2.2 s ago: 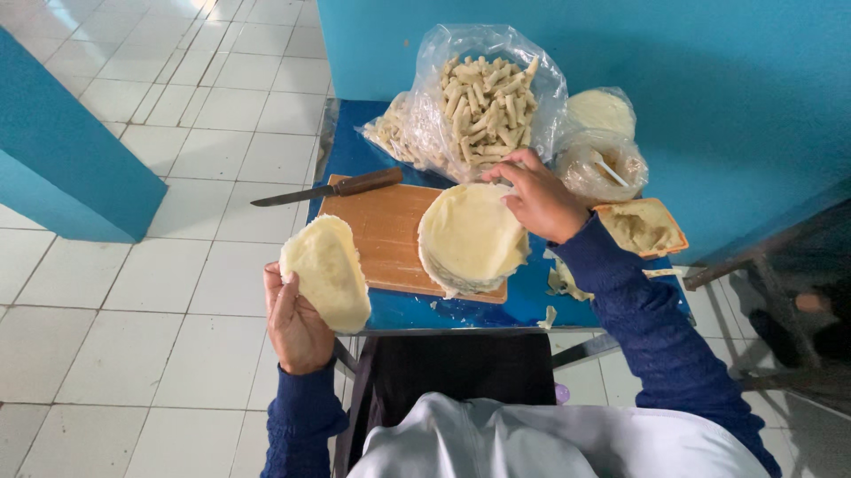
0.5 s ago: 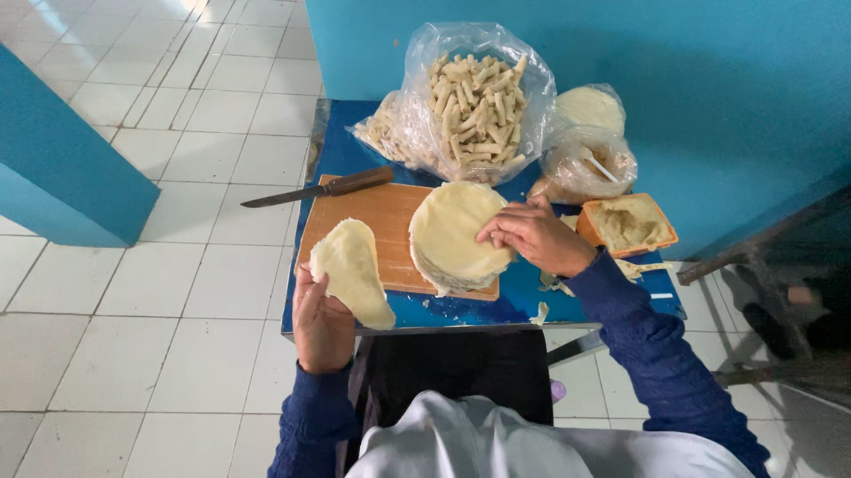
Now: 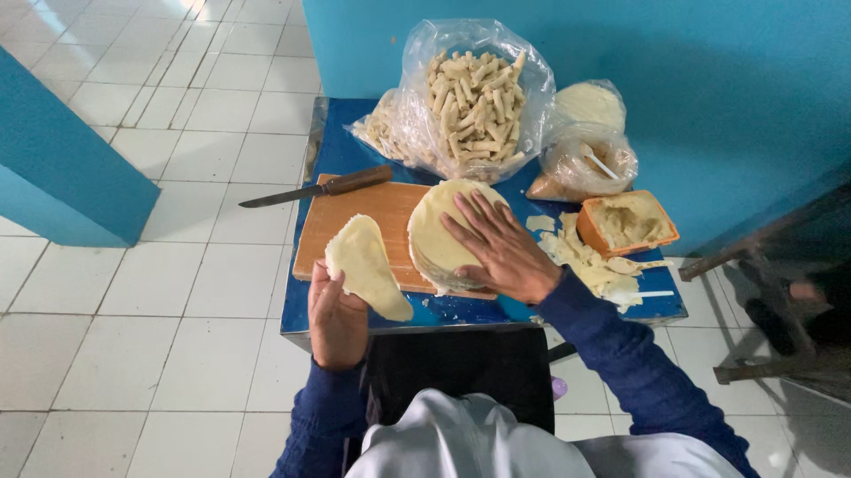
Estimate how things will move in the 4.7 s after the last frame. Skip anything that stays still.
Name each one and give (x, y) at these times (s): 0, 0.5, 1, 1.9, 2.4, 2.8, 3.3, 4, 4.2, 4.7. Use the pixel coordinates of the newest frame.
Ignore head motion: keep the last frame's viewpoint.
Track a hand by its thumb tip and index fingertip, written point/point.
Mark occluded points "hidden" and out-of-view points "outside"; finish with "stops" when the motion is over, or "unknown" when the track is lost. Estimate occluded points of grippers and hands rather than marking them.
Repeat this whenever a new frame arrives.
thin pale pastry wrapper: (366, 266) (399, 257) (417, 273) (417, 274) (419, 276) (412, 291) (389, 272) (414, 292) (419, 307) (392, 294)
thin pale pastry wrapper: hidden hidden hidden hidden hidden hidden (419, 295) (423, 289) (426, 304) (432, 268)
left hand: (336, 273)/(341, 258) (398, 292)/(401, 269) (410, 298)/(416, 296) (414, 303)/(420, 289) (413, 308)/(418, 292) (404, 307)/(403, 305) (393, 324)/(395, 315) (400, 298)/(406, 275) (399, 307)/(403, 283) (347, 297)/(357, 284)
right hand: (453, 273)/(443, 215) (402, 290)/(412, 273) (426, 293)/(426, 286) (426, 307)/(430, 299) (437, 298)/(437, 295) (447, 275)/(437, 276) (441, 266)/(440, 263) (424, 286)/(426, 258) (417, 279)/(425, 261) (466, 224)/(466, 228)

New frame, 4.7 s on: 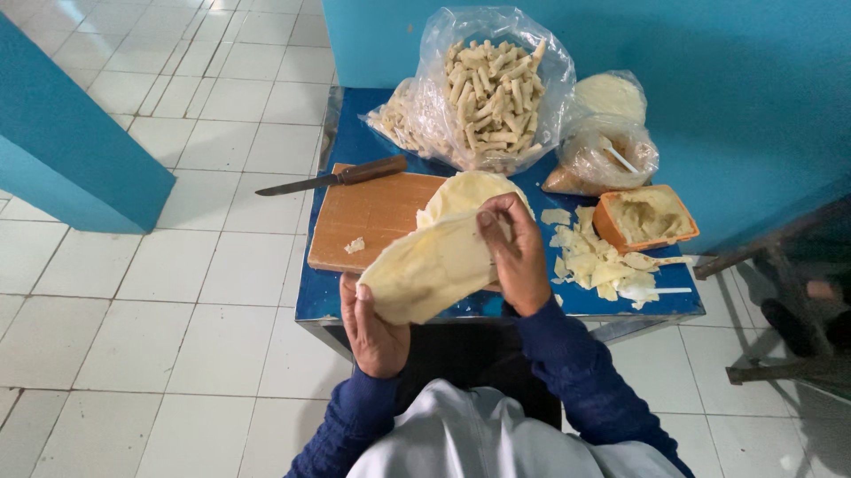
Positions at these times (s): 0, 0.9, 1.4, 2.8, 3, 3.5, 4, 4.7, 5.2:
thin pale pastry wrapper: (406, 284) (326, 272) (335, 270) (341, 266) (348, 264) (357, 262) (359, 261) (481, 218) (560, 273)
thin pale pastry wrapper: (445, 259) (471, 227) (477, 222) (474, 219) (473, 220) (475, 221) (465, 224) (480, 218) (480, 218)
left hand: (361, 286)/(371, 273) (285, 280)/(293, 256) (296, 277)/(301, 253) (301, 271)/(307, 245) (306, 270)/(311, 249) (319, 268)/(323, 238) (321, 268)/(329, 236) (461, 221)/(466, 195) (554, 278)/(554, 266)
right hand: (481, 216)/(481, 220) (467, 187)/(474, 178) (499, 190)/(483, 161) (517, 260)/(508, 244) (502, 244)/(507, 235) (444, 227)/(433, 223) (452, 219)/(437, 200) (492, 240)/(493, 227) (573, 280)/(574, 273)

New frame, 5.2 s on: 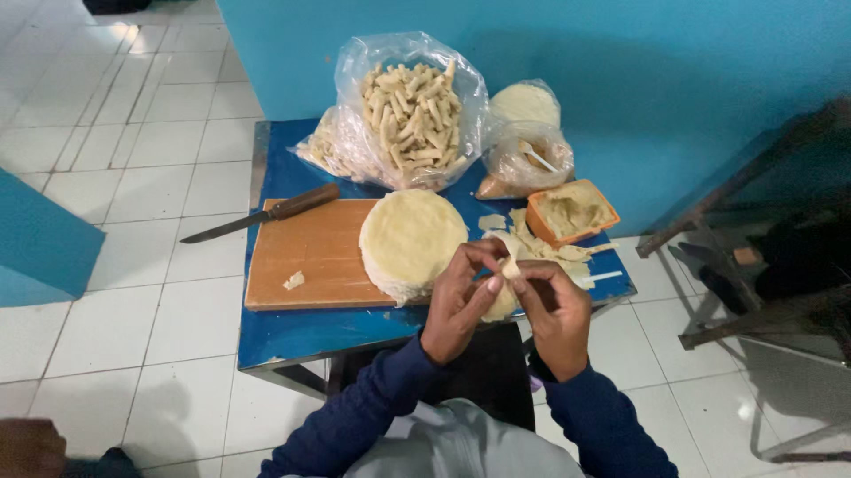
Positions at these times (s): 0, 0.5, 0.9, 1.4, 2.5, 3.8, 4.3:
thin pale pastry wrapper: (503, 276) (504, 284) (500, 275) (497, 285) (479, 311) (468, 330) (467, 327)
left hand: (497, 283)/(495, 271) (493, 285)/(492, 274) (491, 272)/(489, 266) (493, 283)/(491, 280) (489, 335)/(487, 326) (461, 335)/(463, 333) (473, 343)/(463, 330)
right hand: (517, 281)/(516, 274) (519, 281)/(505, 279) (511, 282)/(510, 280) (508, 284)/(506, 287) (500, 305)/(498, 297) (485, 330)/(480, 329) (484, 338)/(482, 332)

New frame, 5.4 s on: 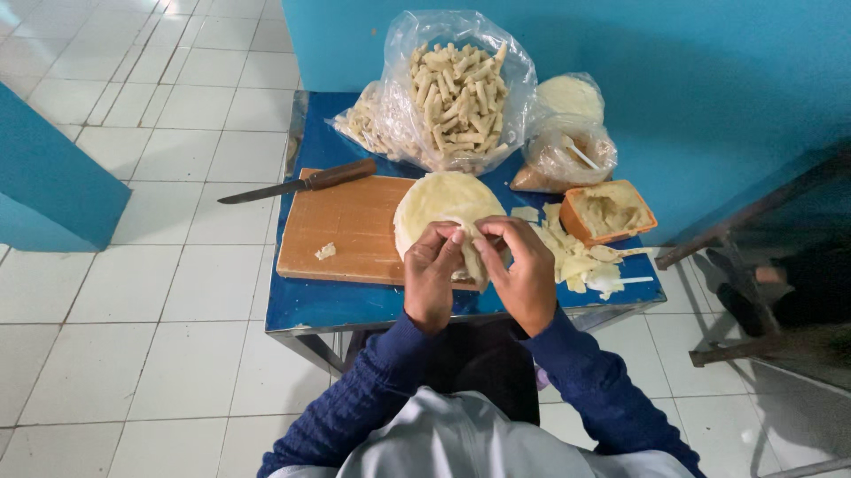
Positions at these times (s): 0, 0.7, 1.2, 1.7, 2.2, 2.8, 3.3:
thin pale pastry wrapper: (465, 250) (499, 210) (473, 204) (460, 192) (456, 183) (460, 178) (451, 196)
left hand: (460, 233)/(465, 231) (466, 175)/(475, 177) (445, 172)/(439, 161) (431, 149)/(438, 176) (405, 165)/(424, 158) (437, 153)/(419, 160) (427, 144)/(408, 154)
right hand: (477, 239)/(483, 228) (544, 172)/(520, 178) (520, 176)/(508, 166) (523, 179)/(474, 169) (507, 176)/(495, 162) (501, 181)/(492, 162) (484, 169)/(477, 150)

